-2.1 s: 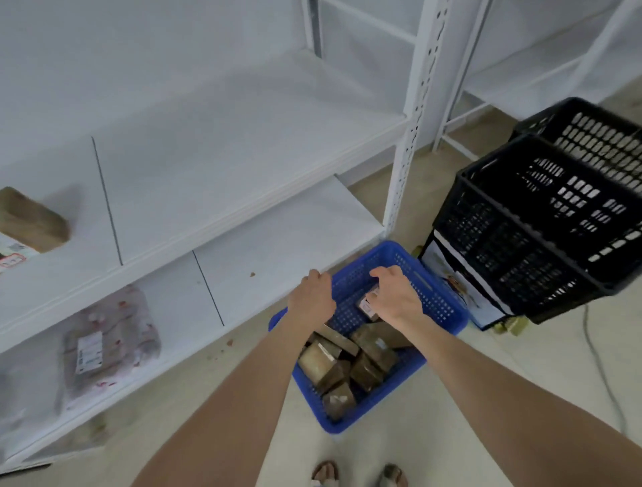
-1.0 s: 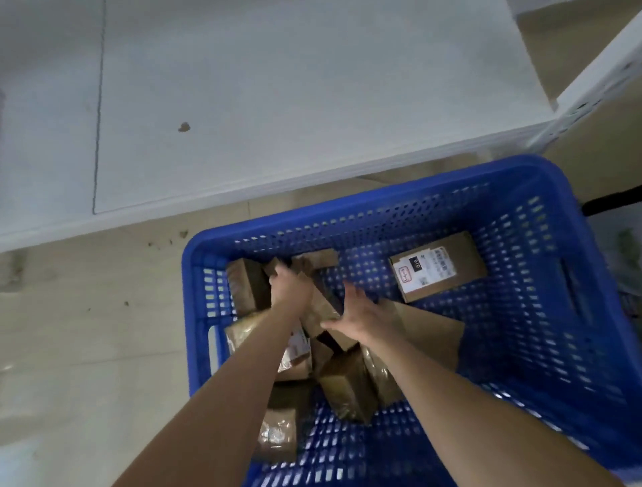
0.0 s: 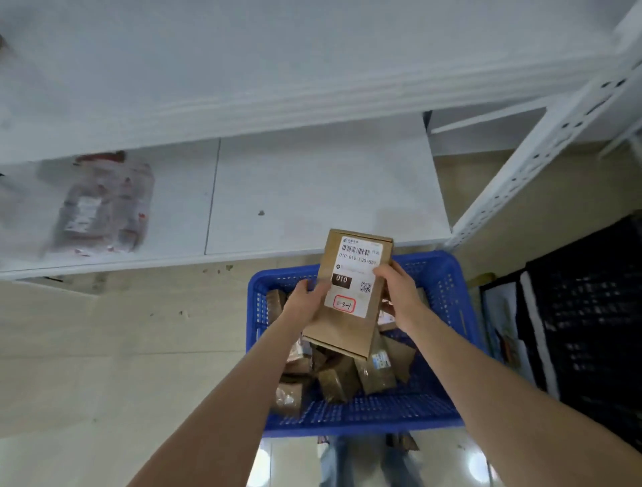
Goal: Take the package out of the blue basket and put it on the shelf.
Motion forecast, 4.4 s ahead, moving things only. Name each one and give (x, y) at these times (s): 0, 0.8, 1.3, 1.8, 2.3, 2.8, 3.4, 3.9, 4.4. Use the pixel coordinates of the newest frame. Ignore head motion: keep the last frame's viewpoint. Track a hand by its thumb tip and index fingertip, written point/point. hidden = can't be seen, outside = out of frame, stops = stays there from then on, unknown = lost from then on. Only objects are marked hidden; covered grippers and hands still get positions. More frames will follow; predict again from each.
flat brown box with label near top: (349, 292) (449, 186) (430, 140) outside outside outside outside outside outside
left hand: (327, 278)/(313, 280) (363, 193)/(352, 190) (264, 161)/(266, 124) outside outside outside outside outside outside
right hand: (374, 271)/(370, 262) (488, 165)/(464, 157) (487, 107)/(447, 104) (92, 144)/(165, 127) outside outside outside outside outside

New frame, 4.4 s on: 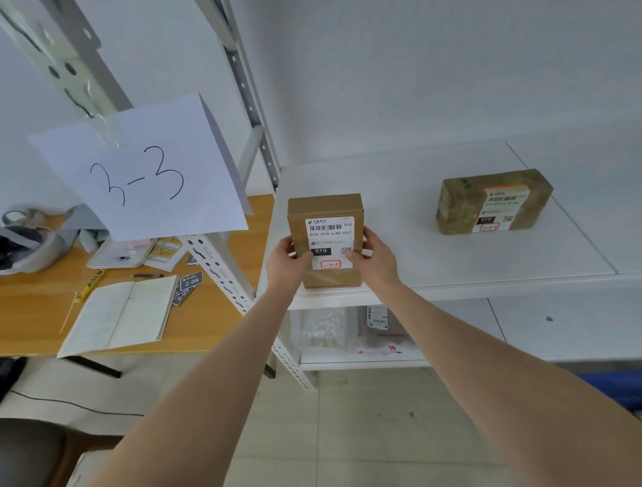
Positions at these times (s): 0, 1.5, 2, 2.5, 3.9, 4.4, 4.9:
flat brown box with label near top: (328, 241) (325, 235) (324, 227) (326, 212) (325, 203) stops
left hand: (309, 252)/(301, 237) (301, 237)/(301, 201) (302, 229)/(302, 197) (303, 211)/(305, 181) (301, 202)/(310, 172) (303, 206)/(309, 171) (306, 205)/(308, 168)
right hand: (347, 252)/(358, 225) (351, 266)/(354, 259) (352, 259)/(354, 250) (354, 243)/(355, 235) (357, 234)/(352, 228) (357, 234)/(350, 228) (351, 241)/(352, 229)

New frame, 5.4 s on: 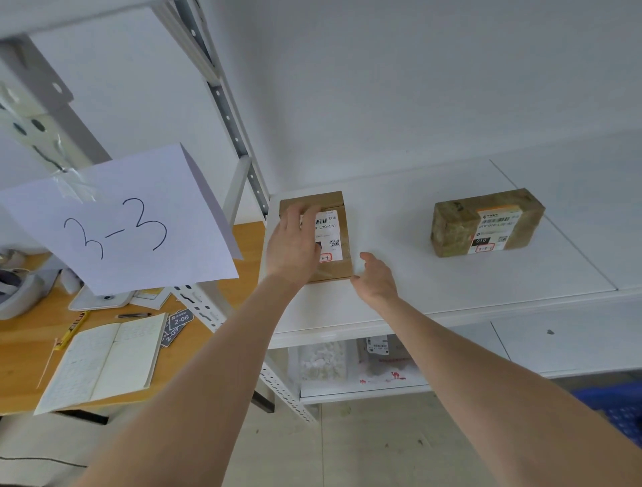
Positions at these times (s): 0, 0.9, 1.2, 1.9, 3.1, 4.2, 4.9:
left hand: (309, 245)/(312, 208) (638, 390)/outside outside outside outside outside outside
right hand: (356, 274)/(363, 251) outside outside outside outside outside outside

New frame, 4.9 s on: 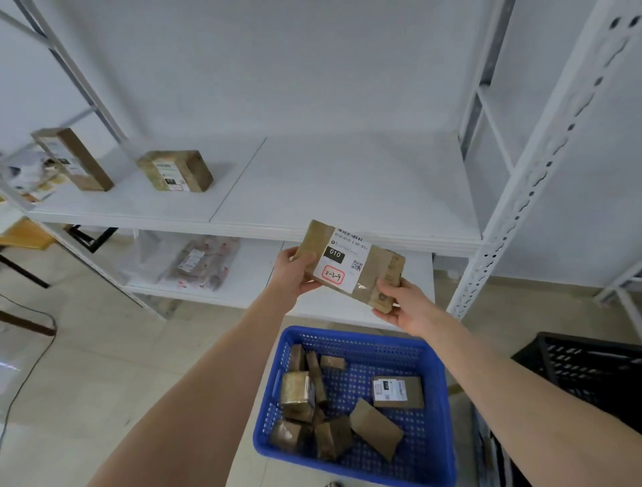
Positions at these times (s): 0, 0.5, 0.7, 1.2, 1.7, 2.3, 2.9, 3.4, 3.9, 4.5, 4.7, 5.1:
tape-wrapped flat brown package: (350, 265) (355, 183) (346, 138) (288, 4) outside outside outside outside outside outside outside outside
left hand: (316, 256)/(307, 252) (307, 180)/(294, 171) (294, 135)/(284, 126) (224, 8)/outside outside outside outside outside outside outside outside outside
right hand: (373, 286)/(376, 280) (387, 202)/(397, 186) (381, 155)/(394, 139) (331, 22)/(357, 2) outside outside outside outside outside outside outside outside

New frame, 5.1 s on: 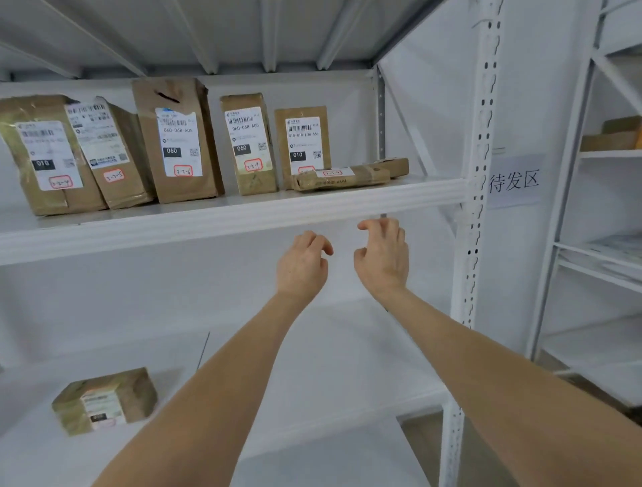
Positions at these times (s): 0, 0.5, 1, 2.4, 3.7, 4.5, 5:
flat brown box with label near bottom: hidden outside outside outside (349, 417) (262, 400) (233, 421)
left hand: (311, 256)/(324, 247) (324, 353)/(334, 353) outside outside (318, 455)/(317, 451) (224, 454)/(225, 433) (202, 445)/(202, 433)
right hand: (367, 249)/(363, 223) (381, 356)/(373, 336) outside outside (366, 431)/(361, 425) (281, 400)/(282, 391) (254, 412)/(257, 408)

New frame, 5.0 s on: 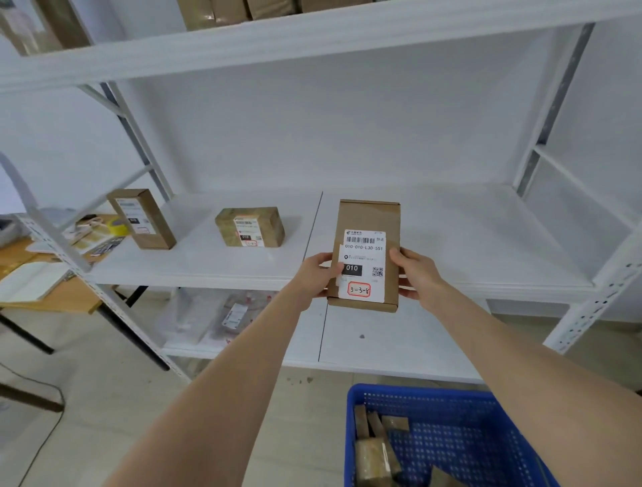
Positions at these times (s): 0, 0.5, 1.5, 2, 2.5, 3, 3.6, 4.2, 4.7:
flat brown box with label near bottom: (365, 255) (335, 250) (428, 216) (424, 217) (413, 231) (418, 232) (430, 229) (431, 224) (420, 208)
left hand: (342, 264)/(338, 257) (309, 260)/(311, 247) (401, 238)/(401, 221) (401, 240)/(398, 224) (398, 246)/(387, 223) (398, 225)/(414, 205) (409, 224)/(426, 202) (409, 219)/(426, 197) (399, 202)/(416, 182)
right hand: (390, 250)/(388, 249) (358, 241)/(360, 237) (444, 232)/(451, 213) (438, 235)/(447, 217) (424, 253)/(433, 243) (426, 261)/(431, 255) (440, 260)/(445, 253) (436, 258)/(447, 251) (426, 241)/(436, 235)

